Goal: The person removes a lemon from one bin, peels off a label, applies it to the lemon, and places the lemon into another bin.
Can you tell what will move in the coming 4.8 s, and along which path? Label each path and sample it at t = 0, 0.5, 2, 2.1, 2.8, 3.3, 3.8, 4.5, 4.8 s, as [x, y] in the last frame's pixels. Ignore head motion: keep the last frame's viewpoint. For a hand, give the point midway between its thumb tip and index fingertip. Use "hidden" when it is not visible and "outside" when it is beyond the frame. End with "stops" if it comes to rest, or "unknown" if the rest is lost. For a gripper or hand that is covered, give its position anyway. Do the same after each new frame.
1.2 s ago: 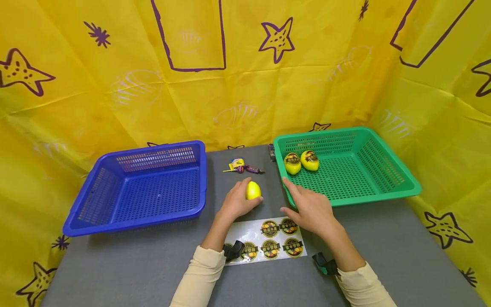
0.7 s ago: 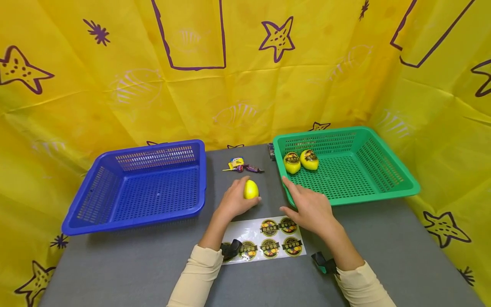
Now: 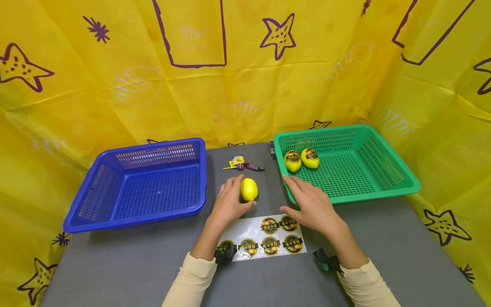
round black and gold sticker label: [269, 225] [271, 226] [249, 188] [247, 186] [243, 185] [244, 187] [247, 188] stops
left hand: [247, 190] [262, 218] [248, 191] [243, 186] [236, 182] [239, 185] [240, 187] [239, 191] [241, 192]
right hand: [280, 193] [280, 230] [273, 224] [266, 215] [246, 185] [246, 183] stops

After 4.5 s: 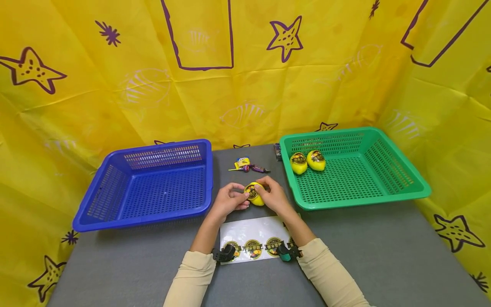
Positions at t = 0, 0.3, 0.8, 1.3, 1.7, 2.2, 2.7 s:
yellow lemon: [255, 194] [257, 193] [259, 193] [258, 195] [257, 193] [258, 192] [307, 167]
round black and gold sticker label: [252, 191] [255, 190] [258, 190] [259, 191] [256, 189] [259, 191] [308, 167]
right hand: [253, 185] [255, 185] [258, 184] [260, 186] [261, 183] [252, 192] [300, 165]

